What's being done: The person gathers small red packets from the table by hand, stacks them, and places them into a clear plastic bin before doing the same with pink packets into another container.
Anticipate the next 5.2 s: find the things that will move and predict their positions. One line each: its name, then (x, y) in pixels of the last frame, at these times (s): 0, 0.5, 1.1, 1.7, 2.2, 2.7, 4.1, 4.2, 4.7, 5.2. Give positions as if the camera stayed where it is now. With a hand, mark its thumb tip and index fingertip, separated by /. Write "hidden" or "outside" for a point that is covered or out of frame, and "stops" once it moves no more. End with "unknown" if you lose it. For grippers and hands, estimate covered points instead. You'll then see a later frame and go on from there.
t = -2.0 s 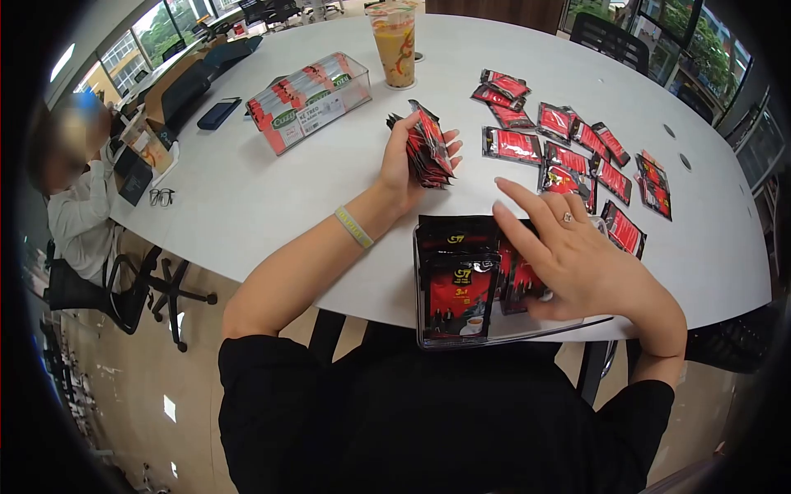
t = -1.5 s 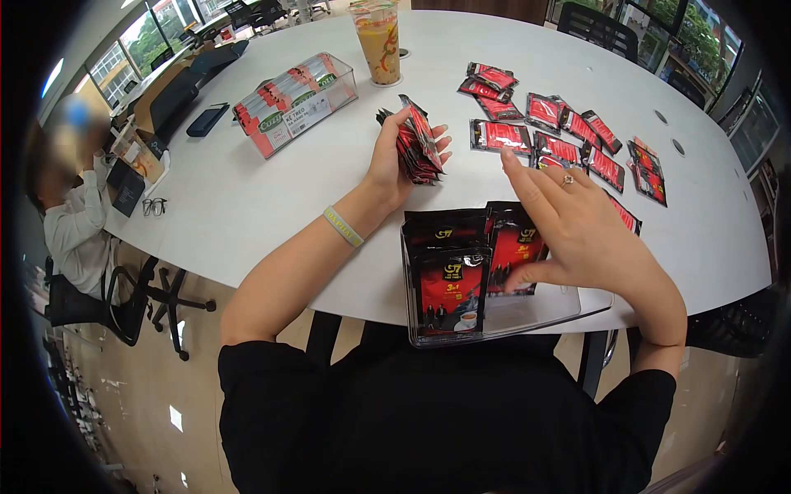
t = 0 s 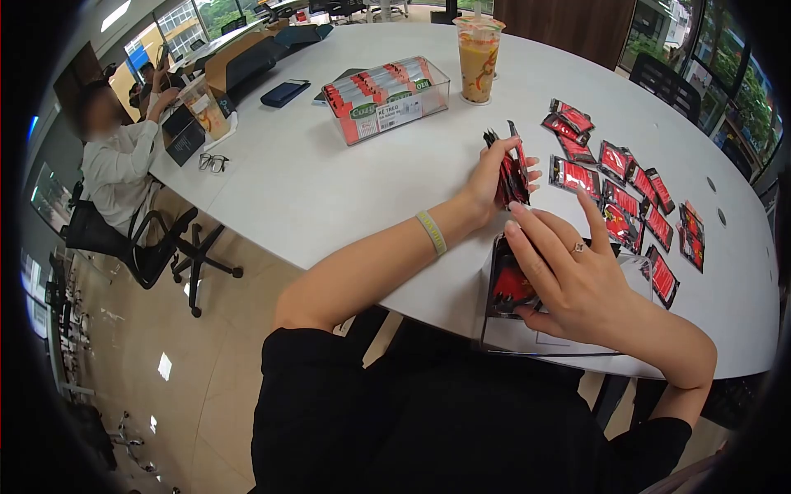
small bunch of red-black coffee packets: hidden hidden (609, 126) (521, 319) (506, 327) (518, 319) (538, 328) hidden hidden hidden
red-black coffee packet: hidden hidden hidden hidden hidden hidden (604, 236) (550, 315) (521, 320) (521, 320)
left hand: (509, 134)/(527, 154) (531, 146)/(549, 159) (511, 129)/(533, 151) (513, 130)/(524, 153) (514, 131)/(531, 157) (521, 141)/(528, 162) (518, 134)/(542, 160) (516, 134)/(535, 155) (537, 148)/(552, 152) (538, 141)/(556, 168)
right hand: (533, 311)/(513, 231) (565, 188)/(561, 128) (637, 126)/(637, 115) (551, 325)/(559, 293) (536, 338)/(511, 276) (526, 314)/(507, 270) (636, 240)/(657, 195) (571, 319)/(580, 283) (570, 231)/(592, 179) (623, 165)/(627, 153)

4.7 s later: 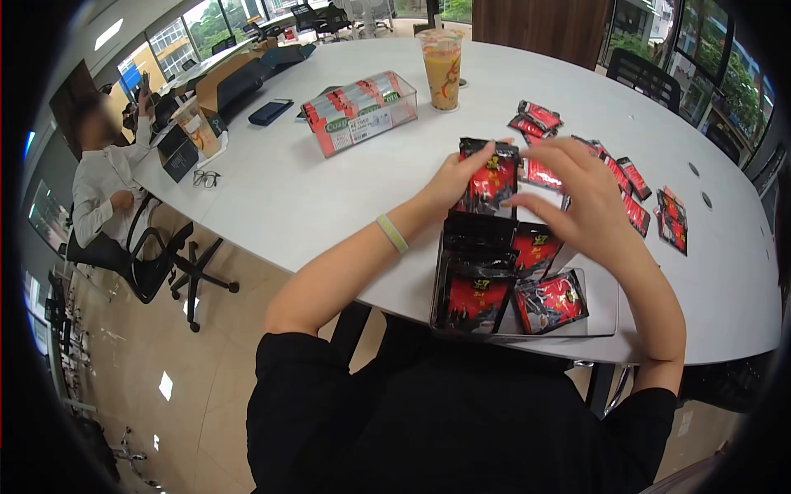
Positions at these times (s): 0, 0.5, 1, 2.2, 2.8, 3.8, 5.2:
stack of red-black coffee packets: (488, 177) (485, 179) (476, 167) (466, 281) (471, 281) (479, 274) (479, 274)
red-black coffee packet: hidden (534, 147) (468, 299) stops
red-black coffee packet: (550, 303) (550, 303) (550, 303) (550, 303) (550, 303) (550, 303) (532, 302)
red-black coffee packet: (541, 173) (541, 173) (541, 173) (541, 173) (541, 173) (539, 172) (480, 161)
left hand: (489, 145)/(508, 148) (487, 138)/(511, 162) (452, 122)/(497, 134) (435, 110)/(488, 134) (443, 114)/(488, 140) (472, 139)/(487, 151) (473, 141)/(482, 157)
right hand: (513, 213)/(531, 164) (566, 148)/(570, 136) (492, 317)/(515, 296) (511, 293)/(515, 277) (489, 312)/(498, 297) (555, 187)/(544, 170) (564, 314)/(558, 300)

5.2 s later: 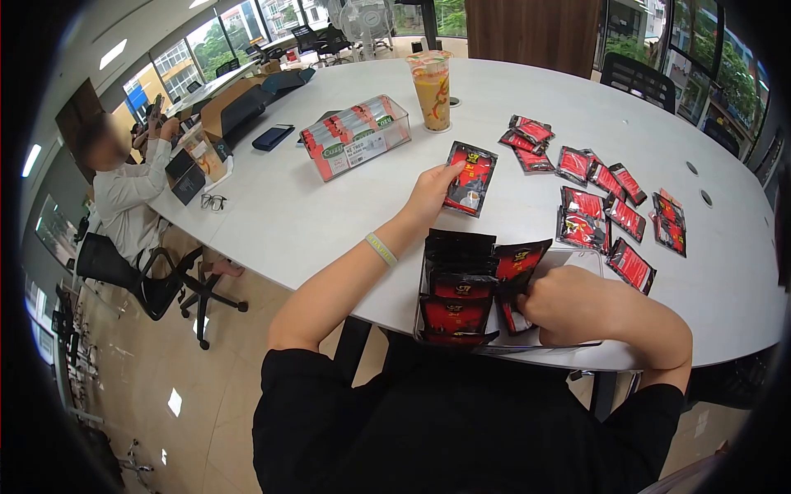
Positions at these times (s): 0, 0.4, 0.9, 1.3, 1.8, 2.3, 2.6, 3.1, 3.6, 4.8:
red-black coffee packet: (514, 314) (581, 207) (493, 187) hidden hidden hidden hidden hidden hidden hidden
stack of red-black coffee packets: hidden hidden (494, 193) (468, 178) (455, 182) (455, 176) (459, 171) (468, 183) (469, 182) (438, 169)
red-black coffee packet: (534, 161) (534, 161) (534, 161) (531, 157) (528, 154) (484, 194) (480, 187) hidden hidden hidden
red-black coffee packet: (522, 143) (522, 143) (522, 143) (522, 143) (522, 143) (522, 143) (522, 143) (522, 143) (522, 143) (507, 167)
left hand: (459, 161)/(470, 176) (461, 165)/(479, 175) (496, 190)/(502, 179) (464, 169)/(479, 169) (443, 156)/(463, 161) (421, 149)/(461, 158) (457, 158)/(467, 162) (468, 169)/(486, 173) (472, 170)/(490, 182) (443, 161)/(450, 163)
right hand: (552, 325)/(547, 310) (606, 220)/(579, 203) (537, 201)/(501, 200) (531, 157)/(535, 132) (537, 148)/(534, 147) (484, 178)/(487, 186) (485, 173)/(493, 182) (478, 222)/(467, 139) (470, 229)/(474, 138) (523, 185)/(524, 177)

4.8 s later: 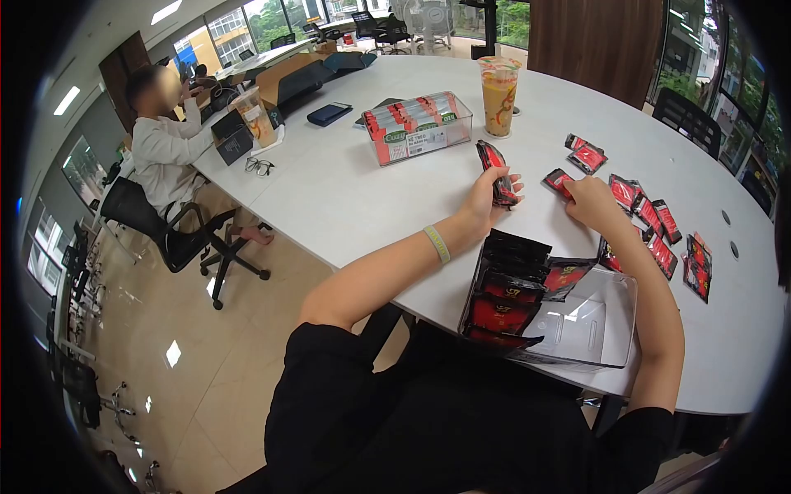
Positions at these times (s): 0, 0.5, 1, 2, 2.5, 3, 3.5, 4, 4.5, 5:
stack of red-black coffee packets: (497, 174) (499, 176) (519, 179) (521, 186) (500, 172) (519, 188) (513, 178) (514, 173) (510, 181) (511, 185)
red-black coffee packet: (561, 184) (553, 169) (524, 175) hidden hidden hidden hidden hidden hidden hidden
red-black coffee packet: (587, 157) (587, 157) (587, 157) (586, 155) (581, 152) (527, 182) hidden hidden hidden hidden
left hand: (504, 167)/(508, 170) (515, 180)/(517, 177) (529, 181)/(528, 177) (533, 201)/(533, 181) (517, 176)/(511, 163) (533, 196)/(525, 172) (516, 181)/(493, 143) (525, 183)/(496, 148) (520, 175)/(512, 154) (524, 179)/(514, 173)
right hand: (573, 204)/(574, 197) (572, 177)/(564, 169) (536, 189)/(533, 172) (582, 154)/(591, 134) (599, 152)/(597, 151) (535, 159)/(532, 166) (509, 203)/(503, 182) (506, 200)/(514, 164) (503, 212)/(508, 174) (504, 214)/(506, 177)

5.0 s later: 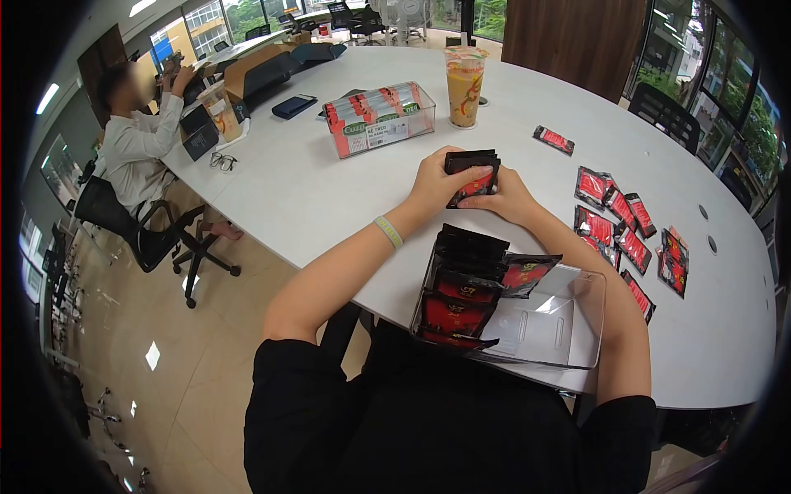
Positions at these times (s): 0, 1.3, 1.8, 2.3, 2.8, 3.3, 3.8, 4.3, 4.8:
stack of red-black coffee packets: (472, 177) (472, 184) (469, 183) (462, 172) (476, 184) (494, 187) (493, 177) (499, 179) (520, 173)
red-black coffee packet: (554, 140) (547, 136) (542, 147) (530, 152) (489, 191) hidden hidden hidden hidden
left hand: (485, 171)/(475, 164) (469, 159)/(474, 172) (466, 158)/(466, 153) (459, 146)/(455, 156) (482, 155)/(478, 152) (469, 146)/(481, 140) (462, 138)/(469, 131) (486, 164)/(481, 144) (515, 208)/(478, 128)
right hand: (465, 206)/(468, 168) (548, 145)/(558, 121) (555, 163)/(557, 159) (555, 159)/(556, 157) (503, 199)/(507, 183) (488, 210)/(495, 177) (482, 213)/(493, 168) (483, 216)/(493, 172) (504, 214)/(503, 187)

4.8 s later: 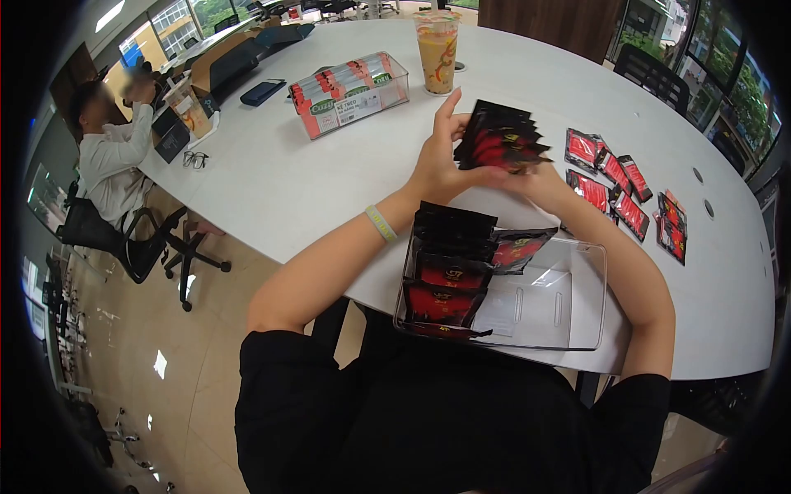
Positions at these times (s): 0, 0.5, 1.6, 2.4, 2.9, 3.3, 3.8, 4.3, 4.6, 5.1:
stack of red-black coffee packets: (503, 138) (605, 269) (526, 269) (529, 267) (528, 267) (526, 267) (528, 243) (526, 240) (527, 242) (530, 251)
left hand: (500, 176)/(453, 93) (495, 220)/(517, 166) (478, 346)/(511, 204) (456, 291)/(508, 195) (432, 308)/(419, 288) (437, 338)/(412, 313) (432, 329)/(426, 307) (455, 320)/(466, 264) (457, 315)/(455, 268) (451, 311)/(439, 268)
right hand: (489, 183)/(486, 154) (581, 332)/(589, 266) (513, 306)/(520, 257) (542, 307)/(570, 239) (562, 290)/(582, 290) (566, 282)/(589, 282) (498, 294)/(512, 288) (493, 316)/(499, 308) (497, 316)/(482, 301) (479, 354)/(455, 306)

